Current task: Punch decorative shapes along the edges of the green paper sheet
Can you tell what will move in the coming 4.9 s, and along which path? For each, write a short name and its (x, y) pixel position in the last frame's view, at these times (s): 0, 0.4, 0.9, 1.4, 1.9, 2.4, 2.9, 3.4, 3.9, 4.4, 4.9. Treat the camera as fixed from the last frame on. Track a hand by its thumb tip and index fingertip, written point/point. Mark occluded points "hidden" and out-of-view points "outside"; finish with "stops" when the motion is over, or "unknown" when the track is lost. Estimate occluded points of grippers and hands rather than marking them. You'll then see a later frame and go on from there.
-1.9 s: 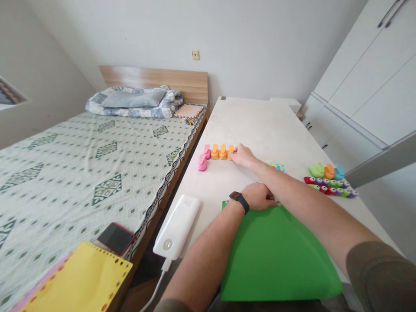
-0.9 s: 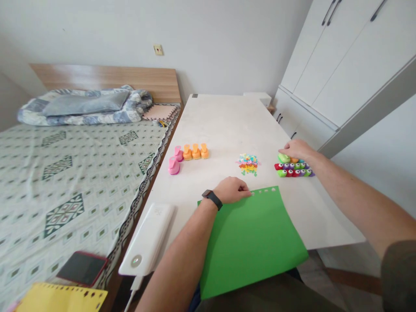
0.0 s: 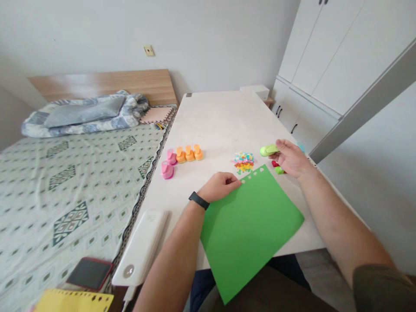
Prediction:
green paper sheet: (250, 227) (250, 217) (251, 217) (254, 216) (254, 229) (253, 231) (255, 231) (265, 218) stops
lime green craft punch: (268, 151) (268, 154) (267, 159) (265, 163) (259, 172) (256, 173) (254, 168) (247, 162) stops
left hand: (242, 183)/(236, 189) (240, 177)/(234, 183) (240, 177)/(235, 183) (244, 178)/(239, 183) (250, 181)/(245, 184) (247, 178)/(244, 183) (245, 175)/(242, 181) (243, 172)/(241, 176) stops
right hand: (278, 141)/(277, 147) (273, 152)/(275, 147) (271, 153)/(269, 152) (268, 155)/(264, 154) (261, 170)/(257, 162) (257, 174)/(252, 165) (256, 168)/(249, 160) (245, 161)/(238, 154) (242, 159)/(239, 160) (243, 156)/(237, 160) (243, 155)/(239, 158)

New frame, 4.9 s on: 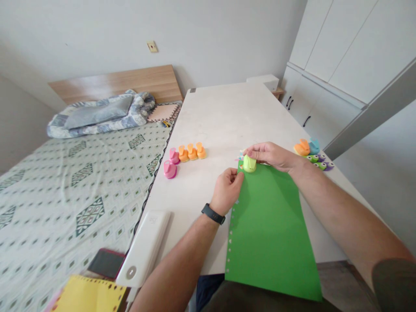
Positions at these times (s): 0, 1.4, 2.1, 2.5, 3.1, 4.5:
green paper sheet: (269, 225) (278, 225) (266, 224) (267, 226) (268, 233) hidden
lime green craft punch: (250, 163) (250, 164) (254, 148) (251, 148) (242, 153) (179, 168)
left hand: (245, 173)/(243, 177) (249, 174)/(245, 177) (246, 175)/(243, 181) (247, 177)/(243, 183) (248, 181)/(245, 186) unknown
right hand: (247, 155)/(243, 158) (242, 152)/(245, 155) (254, 135)/(254, 143) (252, 136)/(254, 141) (241, 146)/(246, 145) (191, 153)/(197, 151)

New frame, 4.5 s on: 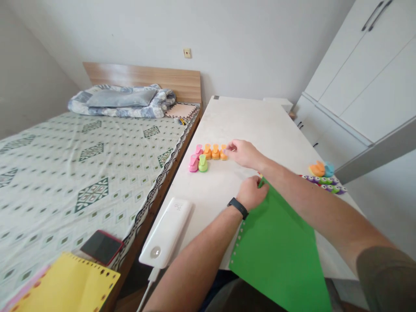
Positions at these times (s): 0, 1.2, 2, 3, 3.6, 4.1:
orange craft punch: (318, 169) (295, 159) (286, 171) (285, 177) stops
right hand: (224, 151)/(228, 151) (296, 152)/(298, 154) (290, 165)/(282, 165) (286, 171)/(279, 174) (287, 171)/(282, 175) (286, 170)/(282, 174)

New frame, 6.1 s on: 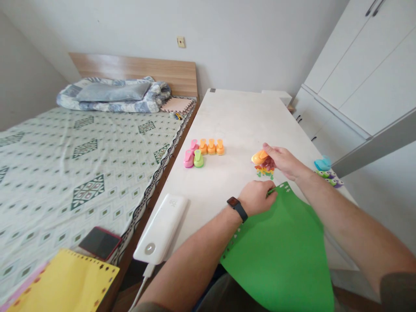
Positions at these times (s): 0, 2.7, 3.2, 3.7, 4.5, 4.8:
green paper sheet: (283, 250) (280, 248) (280, 248) (276, 238) (278, 226) (279, 225)
orange craft punch: (259, 158) (208, 159) stops
blue craft punch: (323, 164) (323, 164) hidden hidden (292, 165) (290, 168)
left hand: (276, 194)/(273, 197) (272, 191)/(270, 194) (274, 190)/(267, 194) (269, 182)/(262, 187) (266, 176)/(262, 181) (267, 176)/(262, 181)
right hand: (264, 145)/(260, 157) (228, 150)/(232, 146) unknown

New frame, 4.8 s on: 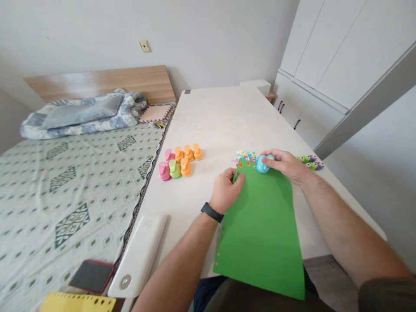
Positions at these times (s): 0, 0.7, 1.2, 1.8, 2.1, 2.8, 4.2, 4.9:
green paper sheet: (261, 224) (259, 225) (259, 224) (260, 224) (260, 223) (261, 223) (260, 225) (273, 256)
blue craft punch: (263, 164) (264, 167) (265, 167) (265, 167) (265, 166) (265, 166) (270, 151) (253, 157)
left hand: (244, 175)/(241, 181) (244, 175)/(241, 180) (244, 174)/(241, 180) (244, 175)/(240, 181) (244, 175)/(240, 180) (244, 175)/(240, 180) (242, 174)/(239, 181) (265, 205)/(267, 206)
right hand: (262, 161)/(259, 157) (263, 163)/(259, 164) (263, 162)/(259, 164) (263, 162)/(259, 163) (263, 163)/(260, 162) (261, 162)/(261, 162) (275, 144)/(273, 144) (253, 160)/(257, 148)

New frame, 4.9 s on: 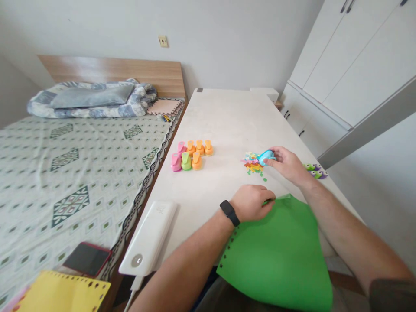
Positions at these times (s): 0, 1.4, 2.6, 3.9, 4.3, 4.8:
green paper sheet: (278, 251) (285, 261) (285, 260) (279, 253) (279, 253) (275, 246)
blue craft punch: (266, 158) (264, 165) (236, 163) (206, 161) stops
left hand: (274, 204)/(274, 205) (279, 213)/(272, 214) (278, 211)/(270, 211) (274, 209)/(270, 207) (273, 207)/(268, 208) (266, 191)/(259, 198)
right hand: (265, 161)/(269, 151) (270, 153)/(265, 163) (236, 152)/(237, 162) (207, 166)/(210, 159) (212, 156)/(215, 153) (285, 147)/(285, 146)

